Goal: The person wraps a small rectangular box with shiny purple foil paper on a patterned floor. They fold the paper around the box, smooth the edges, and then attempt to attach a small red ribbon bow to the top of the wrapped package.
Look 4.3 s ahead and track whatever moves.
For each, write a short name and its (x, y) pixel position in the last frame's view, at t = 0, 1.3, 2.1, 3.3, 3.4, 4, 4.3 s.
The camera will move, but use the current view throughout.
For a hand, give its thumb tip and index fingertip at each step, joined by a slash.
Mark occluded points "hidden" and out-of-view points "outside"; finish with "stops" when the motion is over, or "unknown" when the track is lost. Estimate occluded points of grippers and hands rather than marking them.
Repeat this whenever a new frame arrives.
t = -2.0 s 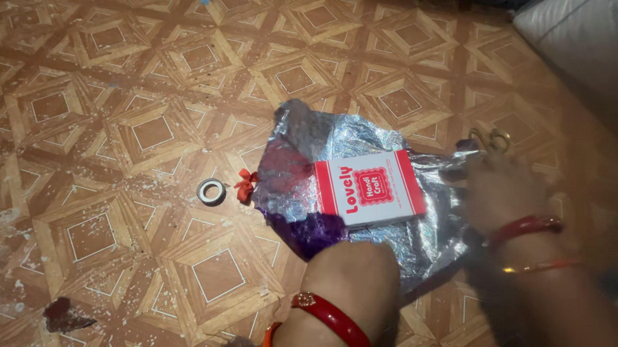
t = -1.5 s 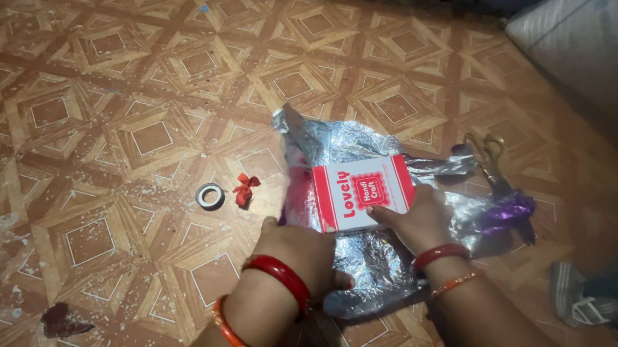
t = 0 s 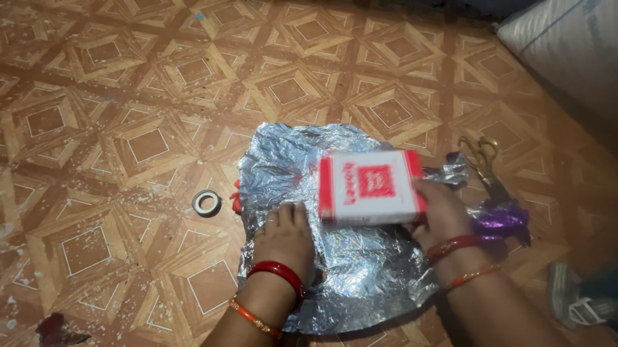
red and white cardboard box: (372, 187) (460, 136) stops
purple and silver foil wrapping paper: (352, 241) (352, 218) (367, 240) (376, 232) (371, 237) (374, 222) (355, 232)
left hand: (311, 260)/(297, 206) (336, 272)/(299, 209) (326, 292)/(298, 214) (330, 271)/(298, 209) stops
right hand: (419, 178)/(412, 181) (359, 248)/(386, 198) (465, 250)/(504, 224) (301, 243)/(311, 200) (324, 226)/(335, 186) (276, 225)/(281, 188) (345, 180)/(367, 141)

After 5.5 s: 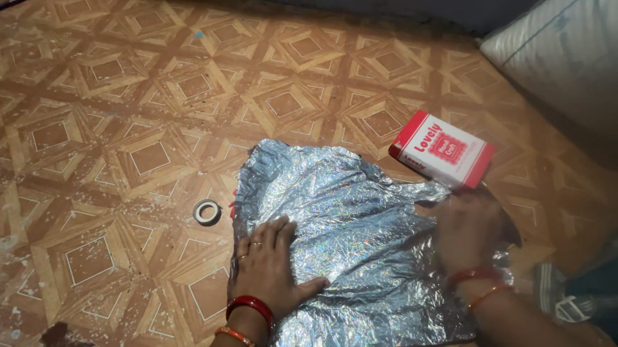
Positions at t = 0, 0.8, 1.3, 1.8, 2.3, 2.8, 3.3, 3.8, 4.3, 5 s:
red and white cardboard box: (442, 149) (441, 149) (467, 121) (354, 229) (349, 230) (352, 233) (351, 236) (341, 237) (343, 231) (349, 242)
purple and silver foil wrapping paper: (359, 246) (358, 246) (361, 249) (357, 279) (358, 278) (356, 283) (351, 287) (351, 287) (351, 287) (339, 291)
left hand: (322, 284)/(291, 221) (322, 284)/(292, 223) (323, 285)/(291, 224) (326, 280)/(290, 217) (322, 280)/(292, 228) (320, 283)/(296, 235) (322, 278)/(298, 238) (310, 268)/(287, 229) (311, 271)/(292, 225) (320, 277)/(325, 252)
right hand: (441, 206)/(449, 203) (463, 178)/(464, 189) (485, 167)/(481, 152) (393, 255)/(389, 241) (393, 251)/(388, 235) (395, 252)/(400, 234) (389, 246)/(403, 231) (399, 280)/(399, 260) (367, 268)/(385, 238) outside/(348, 294)

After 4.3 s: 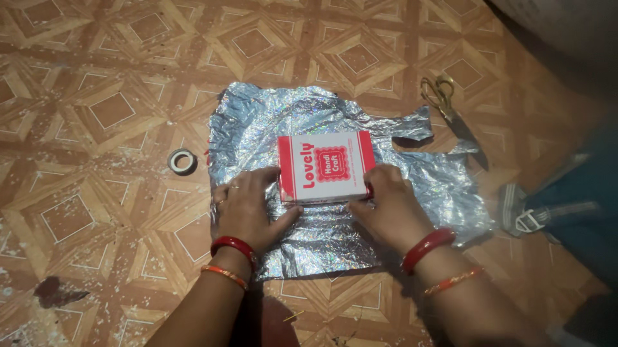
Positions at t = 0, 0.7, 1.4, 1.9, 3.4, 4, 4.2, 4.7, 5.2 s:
red and white cardboard box: (326, 168) (332, 177) (327, 176) (328, 158) (323, 149) (333, 148) (331, 148) (327, 149) (324, 149)
purple and silver foil wrapping paper: (333, 212) (325, 223) (337, 204) (318, 192) (330, 174) (338, 172) stops
left hand: (298, 213)/(275, 171) (306, 218)/(310, 194) (322, 241)/(303, 208) (294, 175)/(290, 172) (314, 190)/(286, 153) (327, 166)/(296, 132) (325, 166)/(296, 136) (325, 166)/(294, 135) (326, 167)/(294, 131)
right hand: (351, 207)/(367, 178) (356, 299)/(334, 231) (355, 201)/(356, 195) (322, 192)/(326, 185) (340, 191)/(370, 156) (343, 192)/(377, 158) (346, 182)/(381, 161) (339, 118)/(353, 100) (342, 127)/(344, 113)

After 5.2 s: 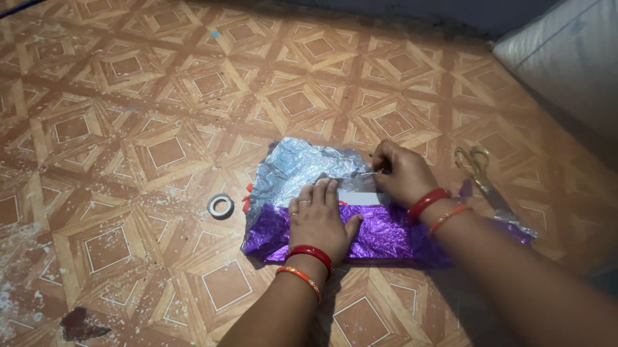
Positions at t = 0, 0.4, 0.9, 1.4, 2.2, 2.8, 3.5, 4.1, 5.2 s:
purple and silver foil wrapping paper: (369, 224) (371, 221) (363, 221) (376, 210) (378, 208) (367, 210) (367, 215) (373, 215) (365, 216)
left hand: (358, 217)/(329, 180) (360, 216)/(334, 182) (352, 221)/(331, 182) (350, 230)/(338, 200) (349, 204)/(306, 181) (347, 209)/(335, 186) (344, 213)/(312, 181) (345, 213)/(313, 181) (350, 231)/(337, 201)
right hand: (375, 179)/(377, 166) (357, 176)/(364, 177) (351, 202)/(349, 191) (359, 226)/(358, 215) (362, 232)/(359, 214) (364, 231)/(360, 217) (356, 230)/(379, 185) (368, 223)/(401, 185) (367, 228)/(375, 186)

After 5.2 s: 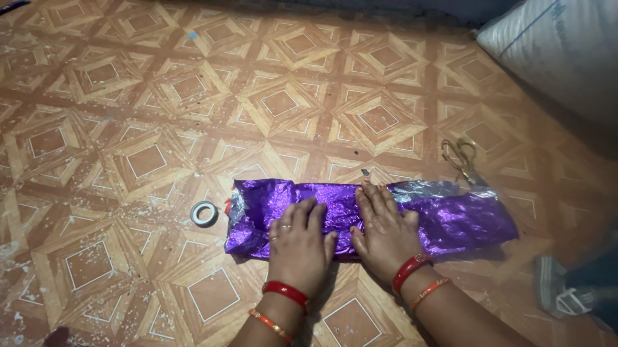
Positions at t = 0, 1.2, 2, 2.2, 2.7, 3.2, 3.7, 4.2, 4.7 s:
purple and silver foil wrapping paper: (350, 218) (348, 231) (333, 219) (329, 220) (334, 234) (335, 231) (331, 234) (334, 238) (336, 242)
left hand: (334, 234)/(320, 204) (312, 228)/(322, 221) (310, 215)/(306, 193) (319, 204)/(288, 185) (321, 195)/(274, 177) (317, 190)/(271, 176) (306, 187)/(280, 175) (303, 192)/(306, 184) (316, 180)/(315, 180)
right hand: (353, 230)/(359, 187) (368, 226)/(382, 225) (338, 260)/(320, 217) (339, 263)/(322, 221) (336, 214)/(333, 204) (332, 174)/(352, 166) (334, 174)/(354, 166) (332, 175)/(350, 175) (336, 177)/(343, 168)

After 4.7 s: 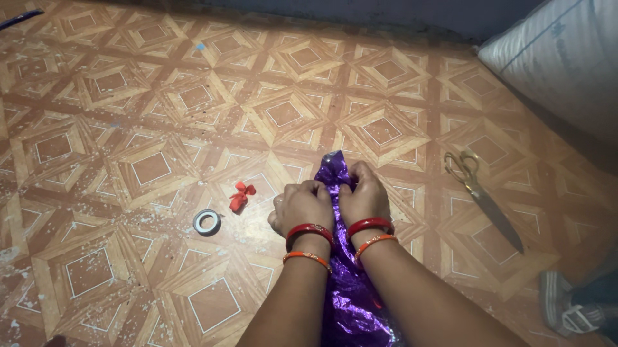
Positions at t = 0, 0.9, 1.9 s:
left hand: (323, 188)/(321, 188) (324, 191)/(303, 174) (318, 191)/(297, 173)
right hand: (342, 186)/(349, 177) (344, 191)/(335, 192) (339, 192)/(339, 182)

